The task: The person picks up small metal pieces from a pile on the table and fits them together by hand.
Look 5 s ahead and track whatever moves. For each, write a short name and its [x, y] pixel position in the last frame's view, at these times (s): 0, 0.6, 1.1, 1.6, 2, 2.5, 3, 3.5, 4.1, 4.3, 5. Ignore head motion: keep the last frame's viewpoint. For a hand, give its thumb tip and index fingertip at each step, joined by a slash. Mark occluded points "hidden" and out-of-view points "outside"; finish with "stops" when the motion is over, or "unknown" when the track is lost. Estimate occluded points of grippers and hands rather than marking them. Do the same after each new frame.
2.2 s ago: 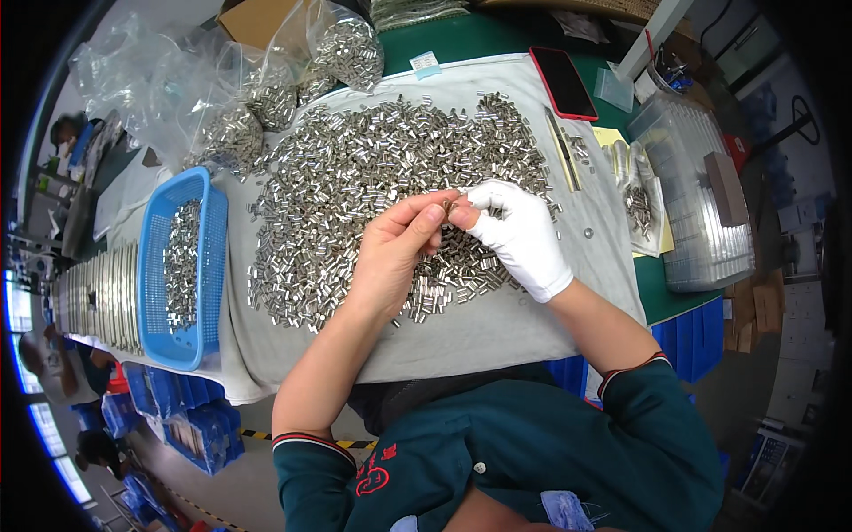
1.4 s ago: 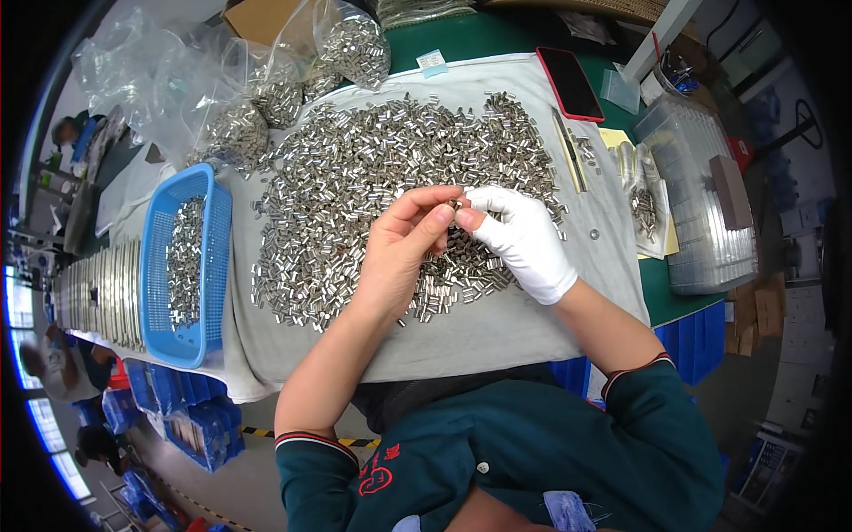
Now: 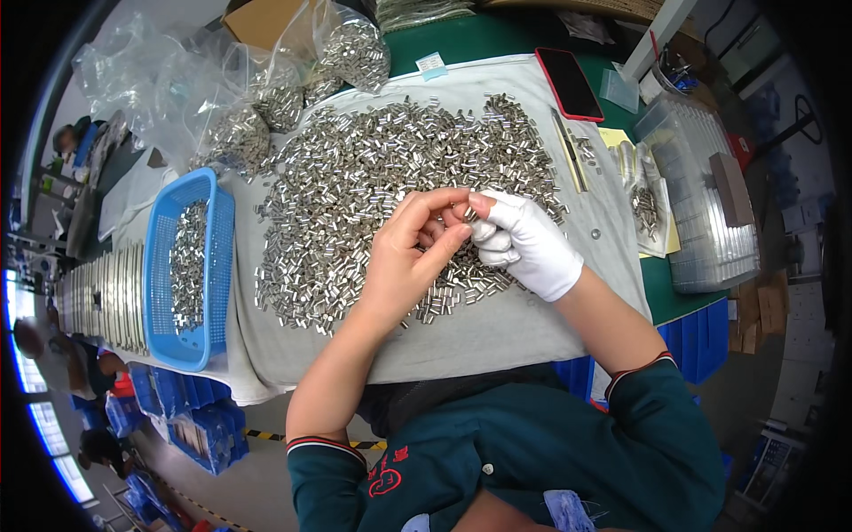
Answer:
small metal link assembly: [470, 213] [484, 199] [462, 211] [458, 206] [460, 202] [462, 201] [456, 209] [455, 205] [479, 197] [477, 199] [455, 210]
small silver metal piece: hidden [439, 213] [436, 205] [433, 194] [434, 194] [439, 196] hidden hidden hidden hidden hidden
small silver metal piece: hidden hidden hidden hidden hidden hidden hidden hidden hidden [432, 216] [451, 208]
left hand: [464, 229]/[459, 192] [431, 222]/[428, 212] [448, 222]/[461, 198] [429, 201]/[437, 184] [429, 199]/[441, 184] [432, 197]/[445, 182] [448, 207]/[459, 192] [448, 211]/[453, 197] [426, 231]/[416, 199] [431, 230]/[428, 210] [445, 214]/[445, 200]
right hand: [477, 196]/[466, 213] [492, 184]/[472, 193] [466, 207]/[459, 215] [470, 206]/[459, 217] [468, 203]/[459, 208] [474, 200]/[464, 201] [464, 210]/[458, 207] [463, 209]/[460, 213] [481, 187]/[474, 200] [477, 189]/[473, 201] [463, 210]/[458, 218]

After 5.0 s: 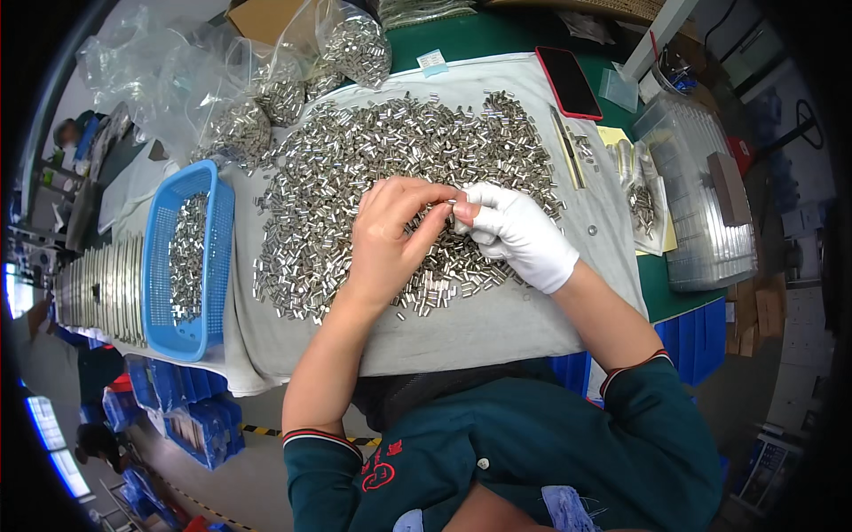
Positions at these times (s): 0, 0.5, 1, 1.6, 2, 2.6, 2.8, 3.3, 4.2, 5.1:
small metal link assembly: [453, 203] [456, 197] [457, 202] [456, 200] [455, 201] [473, 190] [473, 191] [449, 199] stops
small silver metal piece: hidden hidden hidden hidden hidden hidden [443, 221] [441, 197] [446, 203] [442, 192]
left hand: [443, 208]/[443, 194] [441, 207]/[440, 185] [451, 210]/[455, 196] [445, 203]/[460, 193] [446, 206]/[448, 194] [429, 239]/[420, 208] [441, 235]/[435, 217] [435, 205]/[432, 193] [449, 211]/[447, 194] [434, 195]/[446, 177]
right hand: [461, 204]/[456, 212] [469, 192]/[459, 206] [461, 204]/[461, 219] [459, 210]/[462, 210] [458, 210]/[458, 212] [478, 181]/[470, 197] [477, 186]/[468, 197] [465, 197]/[455, 205] [466, 195]/[460, 206] [463, 202]/[462, 211]

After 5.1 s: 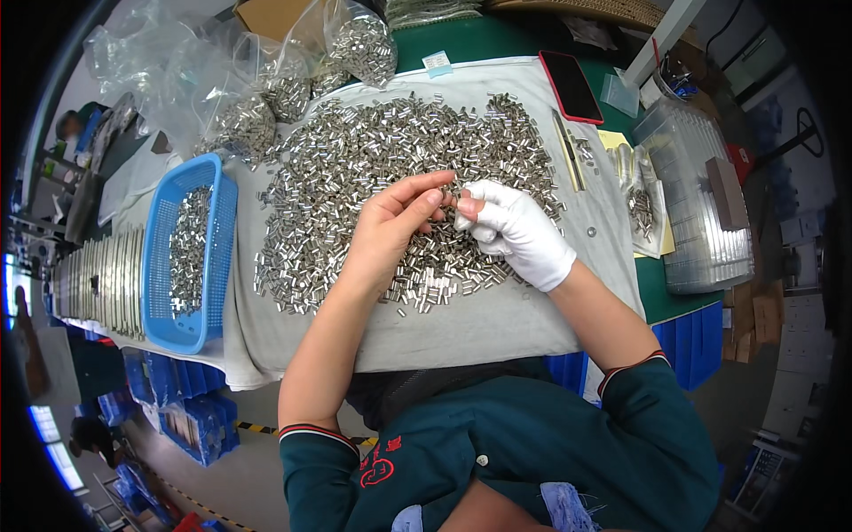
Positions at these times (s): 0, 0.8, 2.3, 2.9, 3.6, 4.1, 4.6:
left hand: [437, 193]/[448, 176] [453, 204]/[451, 193] [440, 204]/[438, 191] [431, 190]/[437, 181] [424, 186]/[429, 174] [429, 185]/[441, 175] [447, 201]/[452, 190]

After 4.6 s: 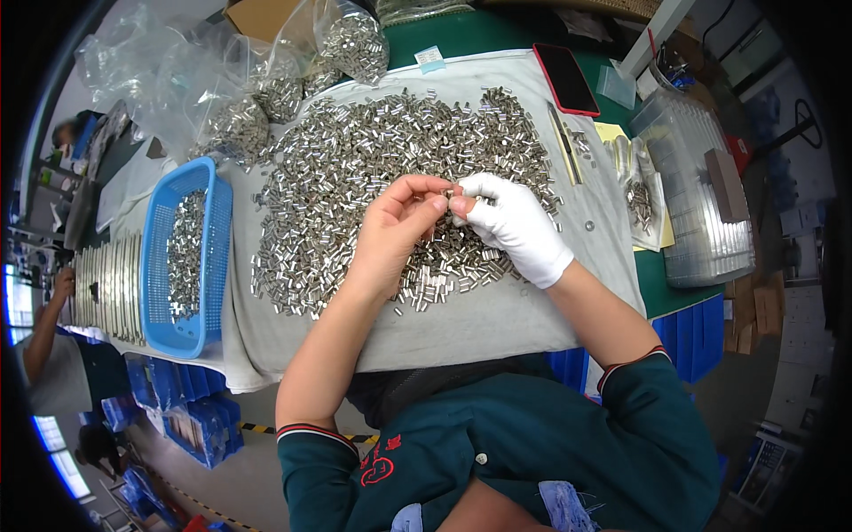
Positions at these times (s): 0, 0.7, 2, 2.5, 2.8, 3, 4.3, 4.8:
small metal link assembly: [450, 194] [471, 186] [452, 198] [452, 196] [453, 190] [453, 190] [452, 198] [455, 197]
left hand: [442, 198]/[446, 186] [432, 215]/[418, 196] [446, 205]/[456, 184] [450, 201]/[461, 181] [424, 184]/[440, 180] [423, 183]/[438, 174] [446, 198]/[455, 190] [449, 207]/[444, 191]
right hand: [456, 201]/[451, 200] [473, 181]/[458, 192] [460, 199]/[453, 199] [458, 200]/[451, 202] [462, 195]/[455, 195] [463, 195]/[456, 195] [457, 203]/[459, 213] [465, 197]/[458, 211]

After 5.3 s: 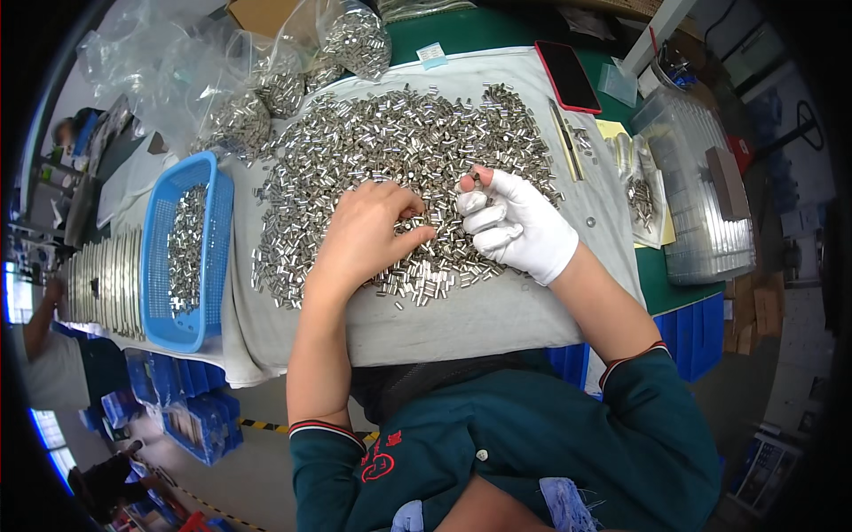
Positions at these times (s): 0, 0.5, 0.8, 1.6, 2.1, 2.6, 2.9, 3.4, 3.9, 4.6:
small metal link assembly: [475, 178] [471, 168] [447, 188] [454, 182] [448, 187] [448, 189] [450, 189] [450, 192] [470, 183] [446, 190]
left hand: [434, 228]/[421, 205] [431, 198]/[431, 189] [434, 191]/[434, 171] [441, 192]/[443, 172] [441, 190]/[443, 176] [439, 189]/[451, 183] [442, 192]/[449, 185] [450, 202]/[444, 187] [431, 232]/[422, 206] [436, 197]/[436, 181]
right hand: [477, 172]/[466, 182] [488, 164]/[468, 172] [461, 188]/[455, 196] [471, 178]/[466, 185] [455, 197]/[452, 207] [456, 195]/[455, 201] [458, 197]/[455, 203] [462, 188]/[453, 205] [474, 177]/[462, 189] [460, 188]/[453, 199]

